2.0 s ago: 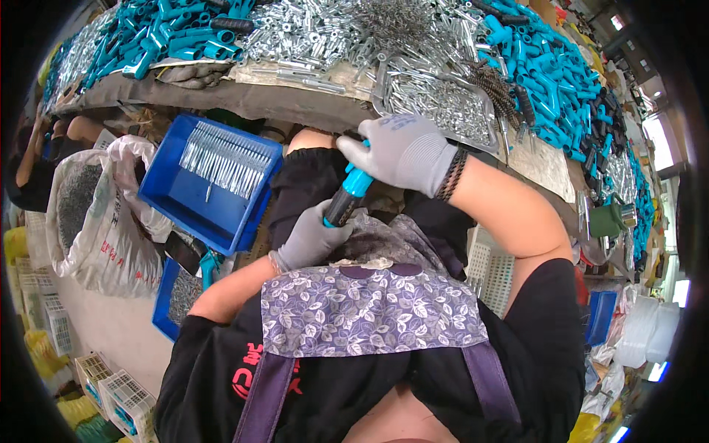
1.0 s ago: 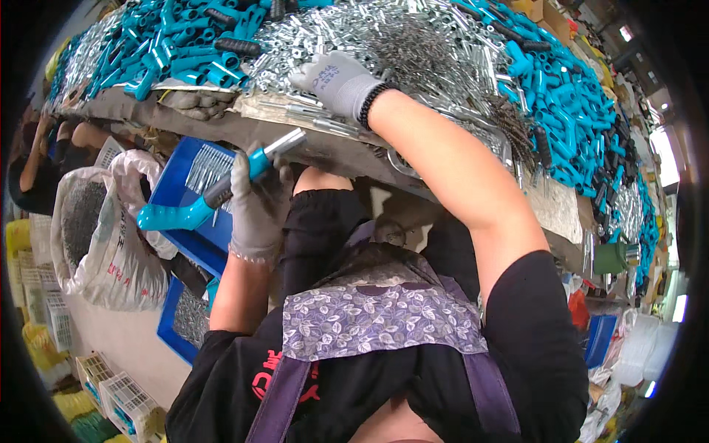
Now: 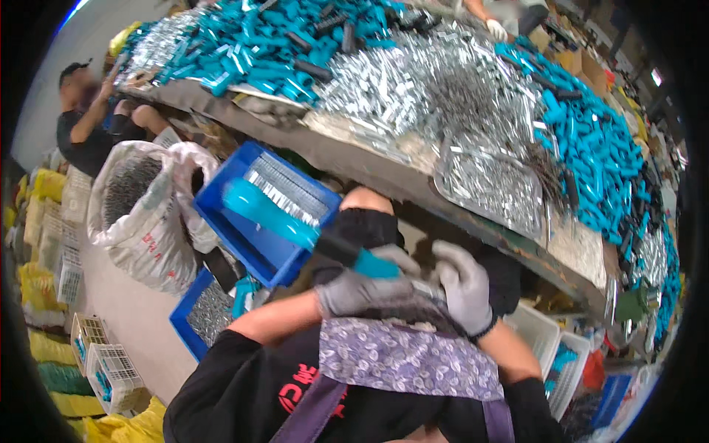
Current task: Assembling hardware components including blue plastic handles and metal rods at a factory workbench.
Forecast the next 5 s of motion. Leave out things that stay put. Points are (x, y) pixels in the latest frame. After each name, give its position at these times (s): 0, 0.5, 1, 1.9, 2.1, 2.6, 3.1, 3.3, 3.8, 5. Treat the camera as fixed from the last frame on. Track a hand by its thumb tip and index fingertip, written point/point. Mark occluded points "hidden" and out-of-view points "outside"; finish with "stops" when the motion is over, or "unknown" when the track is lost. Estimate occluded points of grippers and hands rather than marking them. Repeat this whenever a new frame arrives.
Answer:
teal handle with black grip and metal tube: (338, 248) (354, 247) (360, 242) (363, 224) (360, 228) (360, 226) (348, 208) (358, 207) (369, 210) (390, 227)
small silver metal end fitting: (436, 293) (448, 282) (453, 273) (452, 271) (454, 271) (461, 260) (463, 230) (454, 232) (451, 248) (472, 286)
left hand: (405, 289)/(412, 271) (420, 271)/(430, 262) (429, 264)/(436, 259) (427, 258)/(432, 254) (428, 264)/(432, 253) (426, 236)/(438, 251) (420, 217)/(430, 206) (422, 215)/(435, 210) (431, 229)/(443, 228) (453, 268)/(458, 256)
right hand: (438, 268)/(438, 249) (440, 293)/(445, 274) (453, 282)/(453, 268) (444, 276)/(451, 260) (453, 266)/(449, 279) (444, 268)/(447, 255) (460, 232)/(455, 221) (463, 244)/(460, 231) (457, 251)/(461, 241) (472, 273)/(458, 274)

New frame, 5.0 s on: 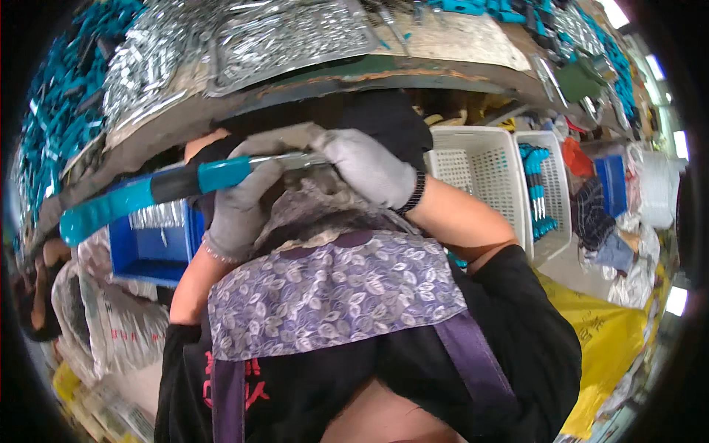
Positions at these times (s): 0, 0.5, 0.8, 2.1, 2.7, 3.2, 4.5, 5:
teal handle with black grip and metal tube: (175, 184) (158, 169) (160, 159) (175, 71) (172, 61) (161, 76) (361, 144) (331, 153)
small silver metal end fitting: (323, 158) (304, 161) (310, 180) hidden hidden hidden hidden hidden
left hand: (271, 161)/(279, 142) (247, 149)/(262, 146) (253, 153)/(264, 151) (218, 75)/(237, 79) (224, 82)/(226, 95) (218, 74)/(221, 85) (283, 128)/(291, 129) (288, 131)/(293, 125)
right hand: (304, 148)/(299, 157) (282, 176)/(288, 177) (284, 188)/(286, 196) (257, 144)/(272, 142) (260, 159)/(281, 157) (264, 137)/(276, 134) (375, 135)/(377, 124) (343, 156)/(345, 149)

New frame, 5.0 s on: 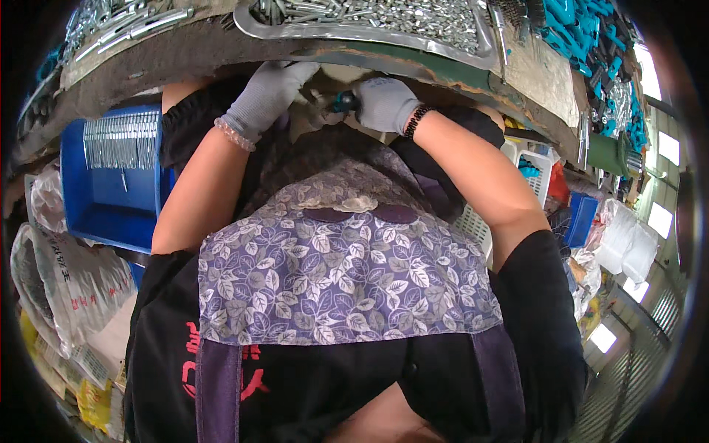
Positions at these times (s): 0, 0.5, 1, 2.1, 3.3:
teal handle with black grip and metal tube: (347, 102) hidden hidden (378, 170) (432, 155)
left hand: (320, 72)/(325, 64) (324, 127)/(318, 113) (322, 109)/(318, 103) (345, 153)/(356, 132) (308, 106)/(306, 82)
right hand: (360, 110)/(363, 102) (333, 124)/(335, 121) (312, 118)/(314, 115) (432, 229)/(437, 211) (447, 139)/(449, 136)

